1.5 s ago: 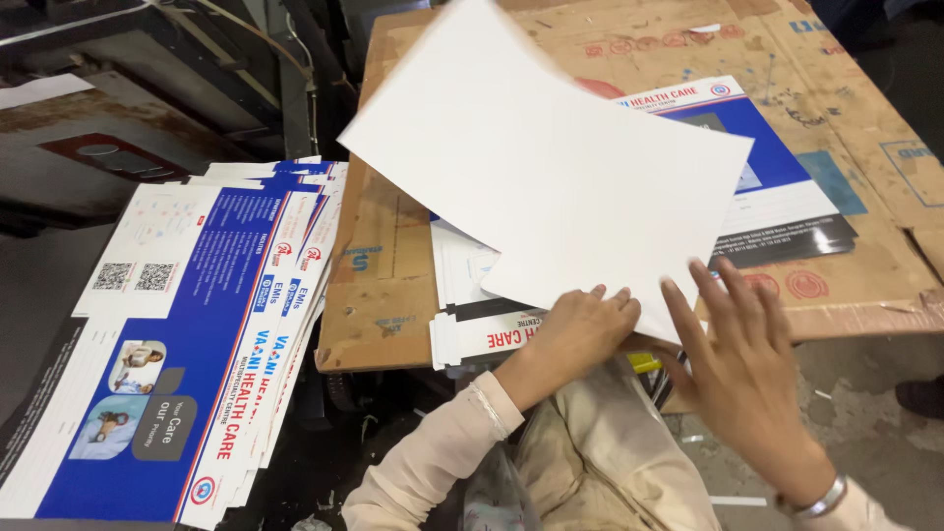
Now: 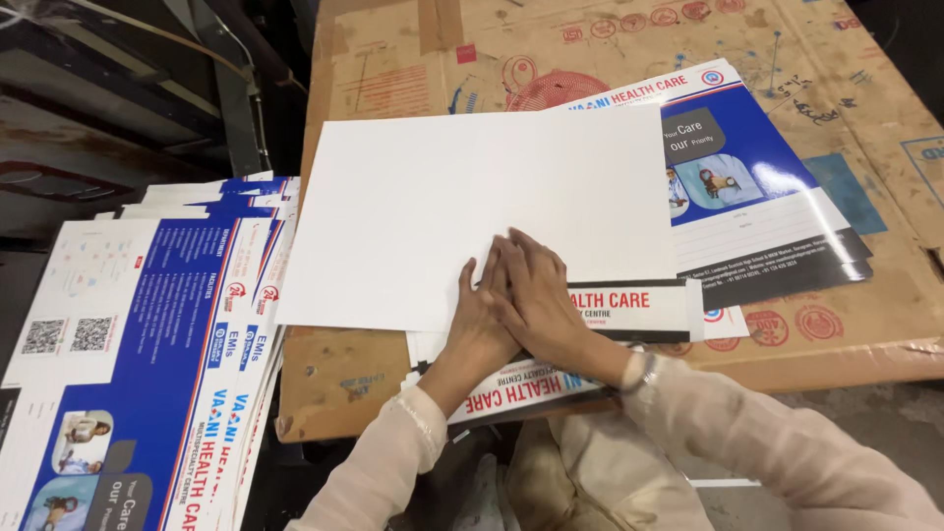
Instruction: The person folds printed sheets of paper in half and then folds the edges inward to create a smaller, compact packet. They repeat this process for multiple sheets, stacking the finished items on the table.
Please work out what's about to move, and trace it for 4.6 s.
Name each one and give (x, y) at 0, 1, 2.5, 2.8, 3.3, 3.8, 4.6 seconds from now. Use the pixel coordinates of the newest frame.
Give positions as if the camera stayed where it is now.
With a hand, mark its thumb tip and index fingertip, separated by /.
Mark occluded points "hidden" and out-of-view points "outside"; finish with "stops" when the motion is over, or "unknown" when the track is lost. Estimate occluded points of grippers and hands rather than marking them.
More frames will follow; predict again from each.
printed health care folder sheet: (479, 218) (629, 215) (667, 156) (665, 164) (635, 169) stops
left hand: (540, 319)/(535, 266) (474, 248)/(452, 199) (535, 332)/(527, 272) (543, 344)/(549, 307) (542, 324)/(550, 316) (542, 328)/(545, 321) (541, 325)/(545, 321)
right hand: (488, 298)/(501, 236) (657, 377)/(663, 372) (598, 317)/(586, 295) (572, 306)/(574, 301) (561, 329)/(559, 316) (562, 321)/(560, 311) (568, 331)/(563, 319)

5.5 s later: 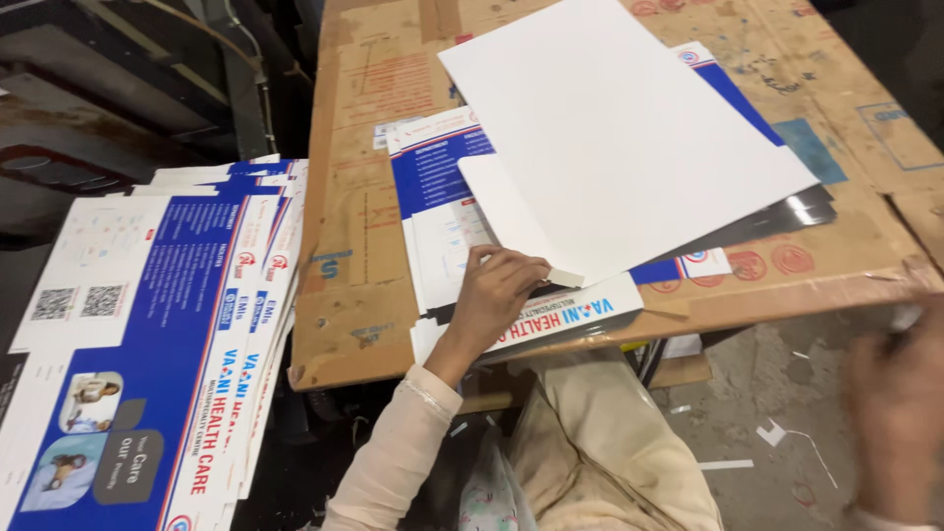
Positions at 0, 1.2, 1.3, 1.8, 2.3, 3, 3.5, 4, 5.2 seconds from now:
printed health care folder sheet: (619, 140) (489, 181) (487, 179) (483, 193) (487, 193) (486, 185) (481, 196) (471, 191) (471, 196)
left hand: (542, 282)/(545, 274) (512, 256)/(500, 218) (510, 260)/(500, 223) (566, 271)/(592, 238) (567, 268)/(575, 216) (567, 269)/(583, 229) (617, 271)/(622, 221) (498, 235)/(486, 193) (586, 292)/(570, 235)

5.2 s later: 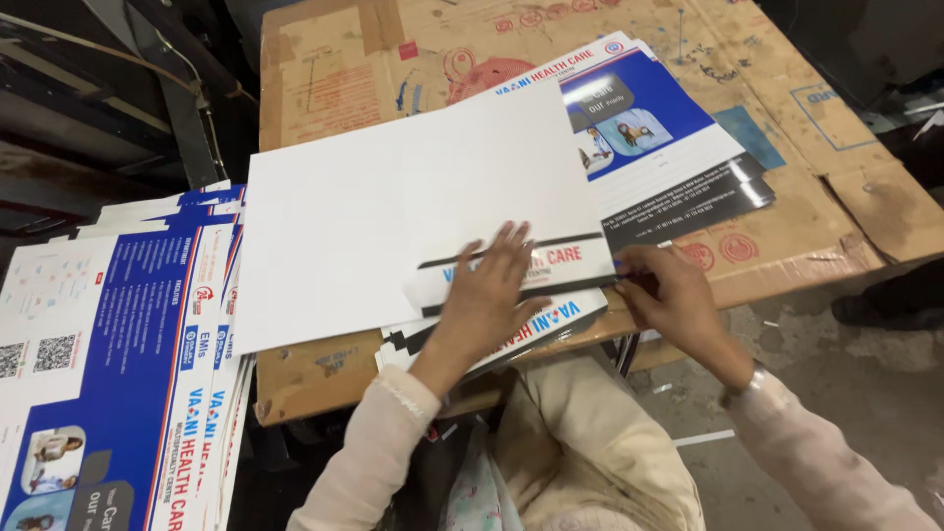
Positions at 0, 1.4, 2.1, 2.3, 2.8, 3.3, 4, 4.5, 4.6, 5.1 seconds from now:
printed health care folder sheet: (423, 214) (450, 243) (473, 262) (482, 247) (495, 256) outside (100, 402) stops
printed health care folder sheet: (656, 148) (656, 148) (656, 148) (656, 148) (656, 148) (656, 148) (483, 183) (410, 121) (406, 133) (449, 230)
left hand: (545, 301)/(524, 245) (542, 357)/(571, 329) (525, 388)/(552, 371) (519, 389)/(548, 363) (282, 327)/(295, 295) (122, 487)/(103, 478) (357, 393)/(335, 350) (437, 280)/(451, 213) (481, 301)/(494, 244) (448, 354)/(463, 324)
right hand: (623, 288)/(625, 263) (577, 369)/(583, 357) (541, 408)/(550, 401) (527, 408)/(539, 410) (709, 342)/(727, 316) (551, 372)/(536, 295) (492, 303)/(482, 269) (503, 401)/(476, 378) (546, 366)/(529, 333) (622, 327)/(596, 298)

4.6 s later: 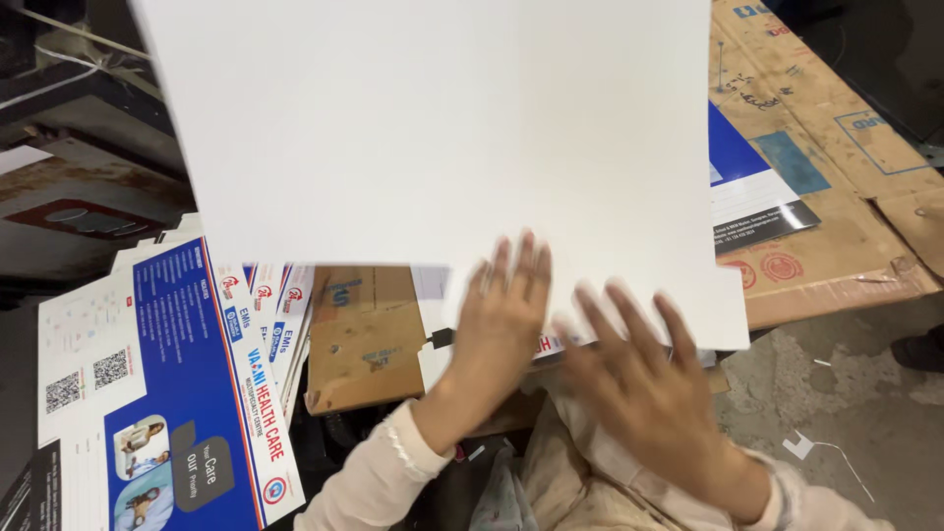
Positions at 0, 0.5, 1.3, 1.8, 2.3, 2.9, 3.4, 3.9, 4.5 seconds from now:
printed health care folder sheet: (457, 140) (491, 231) (489, 204) (483, 202) (504, 213) (615, 151) (600, 159) (603, 132) (591, 143)
left hand: (521, 301)/(535, 246) (484, 354)/(500, 325) (560, 284)/(563, 243) (517, 281)/(507, 243) (499, 309)/(483, 285) (540, 308)/(542, 275) (548, 328)/(548, 316) (547, 316)/(523, 273) (527, 305)/(537, 286)
right hand: (586, 363)/(570, 329) (659, 332)/(632, 304) (520, 284)/(517, 229) (605, 283)/(615, 217) (683, 308)/(691, 285) (570, 315)/(560, 298) (569, 328)/(563, 316) (559, 302)/(568, 276) (566, 290)/(565, 283)

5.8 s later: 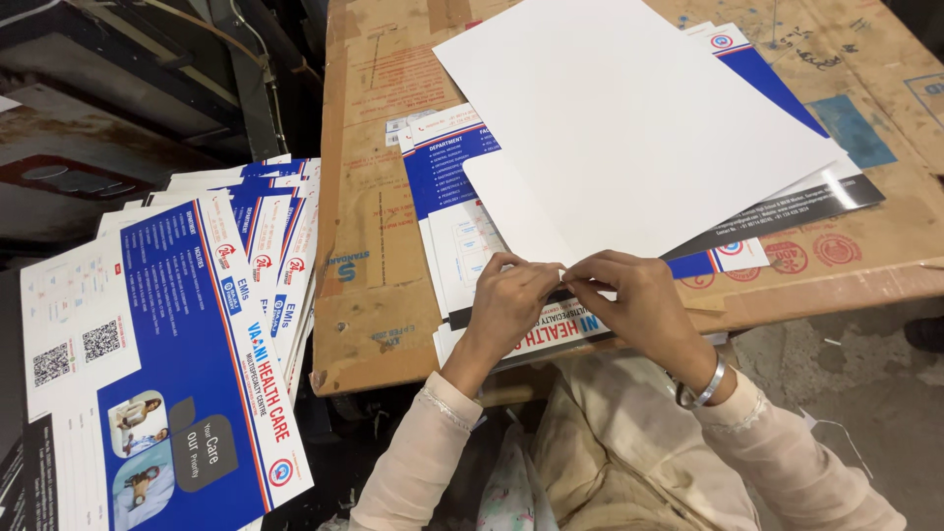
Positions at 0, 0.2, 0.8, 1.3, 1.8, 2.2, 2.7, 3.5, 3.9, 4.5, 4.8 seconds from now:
printed health care folder sheet: (627, 130) (617, 129) (608, 127) (605, 129) (604, 132) (617, 139) (546, 167) (479, 200) (487, 195) (480, 195) (487, 186)
white tape backing strip: hidden hidden (615, 271) (561, 276) (774, 266) (868, 307) stops
left hand: (557, 281)/(554, 278) (555, 281)/(554, 277) (560, 282)/(557, 275) (555, 282)/(556, 272) (563, 284)/(556, 278) (566, 291)/(570, 285) (615, 313)/(617, 311) (494, 272)/(470, 257) (520, 258)/(519, 220) (584, 263)/(592, 220) (624, 256)/(640, 213)
right hand: (575, 284)/(572, 274) (571, 283)/(572, 275) (620, 267)/(623, 253) (567, 292)/(569, 279) (778, 271)/(804, 263) (624, 305)/(630, 294) (643, 311)/(652, 301) (658, 300)/(664, 300) (663, 286)/(673, 289) (662, 269)/(673, 278) (661, 269)/(678, 279)

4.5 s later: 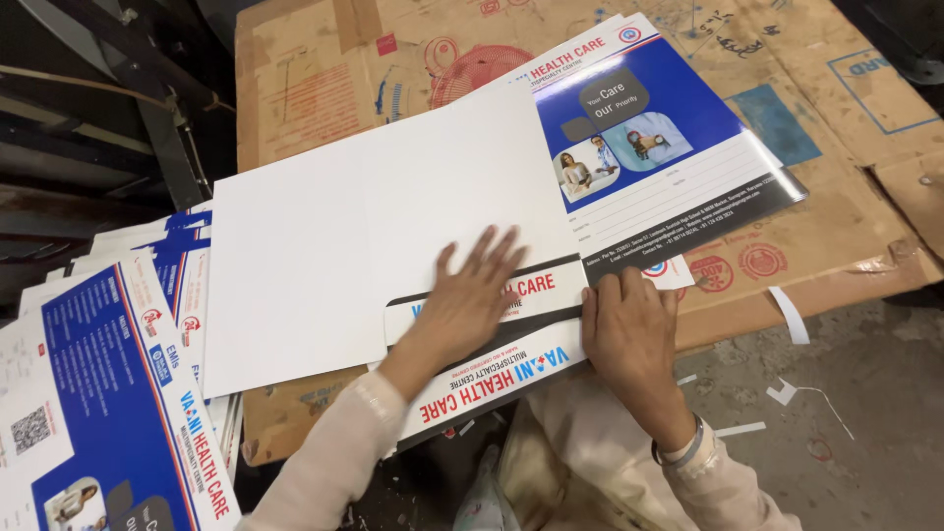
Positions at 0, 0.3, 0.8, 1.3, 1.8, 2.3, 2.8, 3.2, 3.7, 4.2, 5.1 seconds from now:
printed health care folder sheet: (391, 239) (396, 231) (400, 232) (390, 240) (377, 250) (382, 243) (380, 241) (380, 253) (391, 260) (391, 308) (165, 439)
left hand: (513, 293)/(517, 245) (550, 281)/(561, 235) (520, 254)/(525, 217) (531, 273)/(537, 239) (531, 278)/(545, 245) (551, 278)/(539, 234) (435, 282)/(408, 239) (430, 285)/(411, 249) (431, 289)/(410, 266) (392, 389)/(353, 327) outside
right hand: (587, 294)/(599, 303) (585, 294)/(602, 303) (481, 417)/(531, 309) (495, 387)/(557, 283) (510, 397)/(568, 289) (526, 401)/(578, 301) (361, 386)/(349, 297) (463, 301)/(479, 219) (588, 333)/(583, 259) (562, 401)/(539, 373) (462, 134)/(450, 75)

